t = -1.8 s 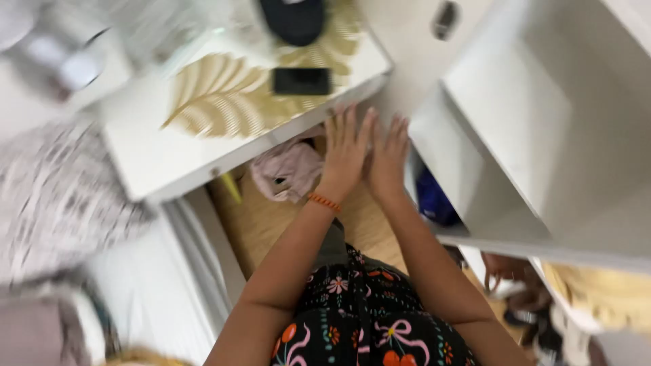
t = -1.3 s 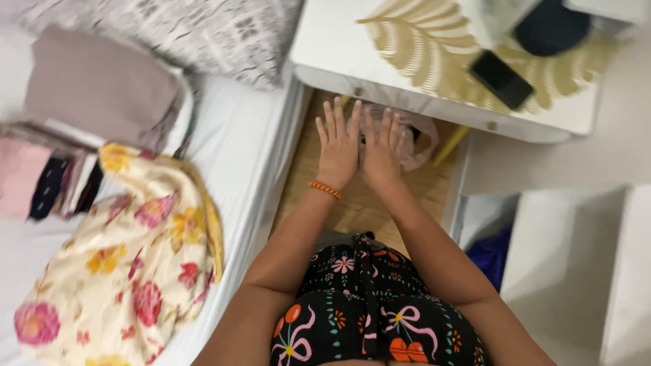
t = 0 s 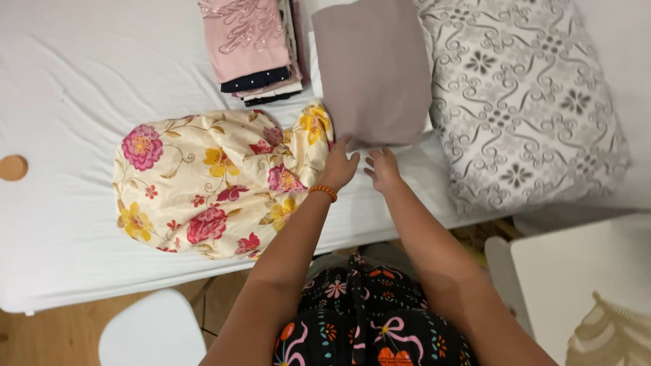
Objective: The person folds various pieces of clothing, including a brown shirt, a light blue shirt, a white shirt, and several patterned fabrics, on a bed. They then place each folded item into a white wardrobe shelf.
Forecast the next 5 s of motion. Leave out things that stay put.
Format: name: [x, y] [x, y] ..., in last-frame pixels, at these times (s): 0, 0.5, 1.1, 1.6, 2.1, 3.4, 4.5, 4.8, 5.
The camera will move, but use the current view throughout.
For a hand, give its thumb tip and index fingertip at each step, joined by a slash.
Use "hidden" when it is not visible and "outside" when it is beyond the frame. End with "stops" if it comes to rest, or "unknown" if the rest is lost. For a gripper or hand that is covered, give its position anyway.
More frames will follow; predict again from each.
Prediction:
folded mauve-brown cloth: [372, 71] [373, 71] [374, 66] [378, 61] [374, 64] [372, 95] [368, 135] [360, 145] [367, 142]
left hand: [357, 154]/[349, 135] [345, 127]/[314, 117] [340, 85]/[337, 99] [347, 81]/[350, 91] [347, 97]/[335, 82] [340, 69]/[345, 82] [314, 137]/[323, 133] [308, 141]/[317, 140] [319, 131]/[327, 133]
right hand: [372, 152]/[380, 146] [377, 117]/[372, 129] [384, 97]/[378, 104] [392, 90]/[365, 130] [435, 77]/[421, 77] [417, 61]/[419, 62] [397, 152]/[399, 147] [382, 159]/[384, 151] [395, 153]/[394, 148]

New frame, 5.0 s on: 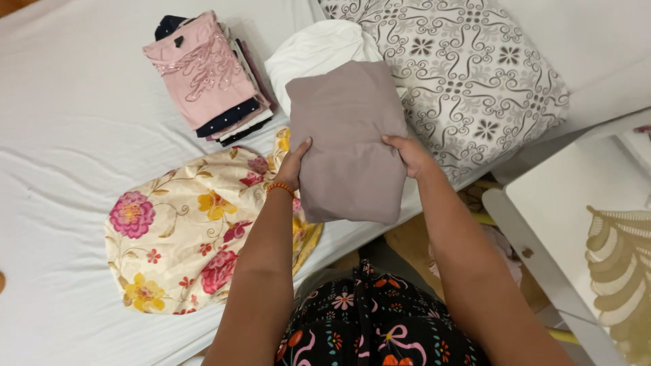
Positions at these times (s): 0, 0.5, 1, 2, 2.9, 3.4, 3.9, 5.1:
folded mauve-brown cloth: [349, 142] [369, 129] [378, 122] [329, 70] [326, 51] [321, 45] [357, 65] [393, 125]
left hand: [309, 140]/[314, 142] [339, 113]/[329, 120] [345, 105]/[345, 120] [310, 98]/[299, 113] [290, 70]/[306, 68] [289, 74]/[293, 62] [324, 125]/[332, 123] [348, 122]/[345, 117]
right hand: [384, 137]/[379, 135] [403, 118]/[394, 128] [407, 108]/[397, 120] [380, 73]/[380, 64] [352, 33]/[347, 45] [353, 30]/[349, 52] [393, 61]/[386, 51] [440, 122]/[434, 117]

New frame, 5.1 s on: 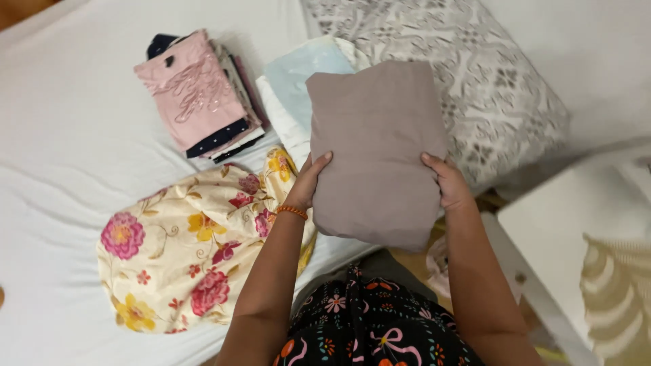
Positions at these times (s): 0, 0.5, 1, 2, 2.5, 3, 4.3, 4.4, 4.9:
folded mauve-brown cloth: [376, 155] [499, 321] outside outside outside hidden outside outside outside
left hand: [328, 154]/[328, 144] [474, 279]/[468, 247] outside outside unknown
right hand: [424, 155]/[422, 145] outside/[539, 340] outside outside unknown

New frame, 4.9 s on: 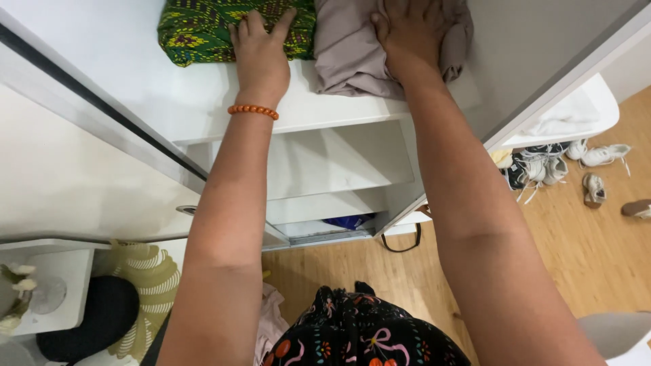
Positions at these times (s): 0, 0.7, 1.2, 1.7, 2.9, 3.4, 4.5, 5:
folded mauve-brown cloth: [378, 43] [382, 50] [378, 122] stops
left hand: [269, 47]/[291, 11] [359, 81]/[354, 40] [356, 114]/[330, 65] [292, 269]/[265, 245] outside outside outside outside
right hand: [377, 18]/outside [356, 50]/outside [379, 91]/[414, 54] [299, 263]/[294, 232] outside outside outside outside

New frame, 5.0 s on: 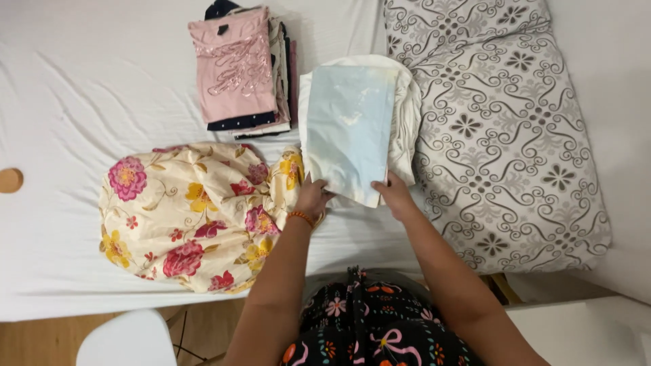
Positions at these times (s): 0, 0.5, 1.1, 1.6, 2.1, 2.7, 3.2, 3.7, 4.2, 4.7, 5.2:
folded light blue cloth: [350, 132] [344, 155] [344, 143] [343, 160] [343, 215] outside outside outside outside outside outside
left hand: [324, 181]/[320, 172] [311, 182]/[306, 177] [312, 145]/[298, 134] [304, 164]/[295, 143] [304, 211]/[306, 184] [402, 357]/[431, 341] outside outside outside unknown
right hand: [373, 184]/[375, 174] [375, 164]/[380, 156] [366, 123]/[372, 116] [365, 143]/[369, 131] [370, 215]/[378, 199] outside outside outside outside unknown

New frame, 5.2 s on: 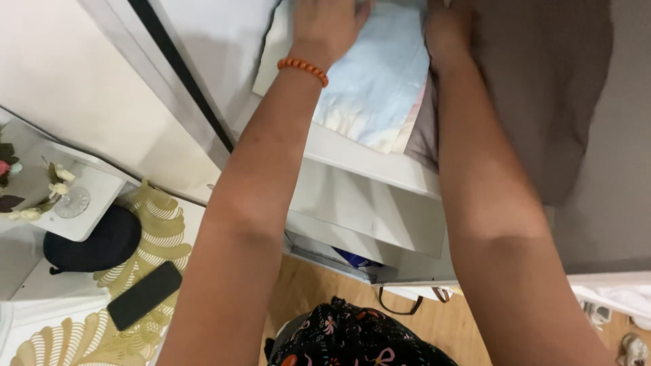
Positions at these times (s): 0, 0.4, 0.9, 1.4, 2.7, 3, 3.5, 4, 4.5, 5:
folded light blue cloth: [361, 76] [359, 74] [362, 73] [355, 80] [316, 161] hidden hidden hidden hidden hidden
left hand: [357, 2]/[348, 7] [362, 31]/[341, 0] [302, 3]/[305, 7] [374, 40]/[362, 5] [318, 290]/[317, 264] outside/[311, 344] outside outside outside outside
right hand: [437, 5]/outside outside/[431, 2] [417, 12]/[423, 6] [401, 12]/[408, 3] [327, 299]/[348, 272] outside/[345, 343] outside outside outside outside

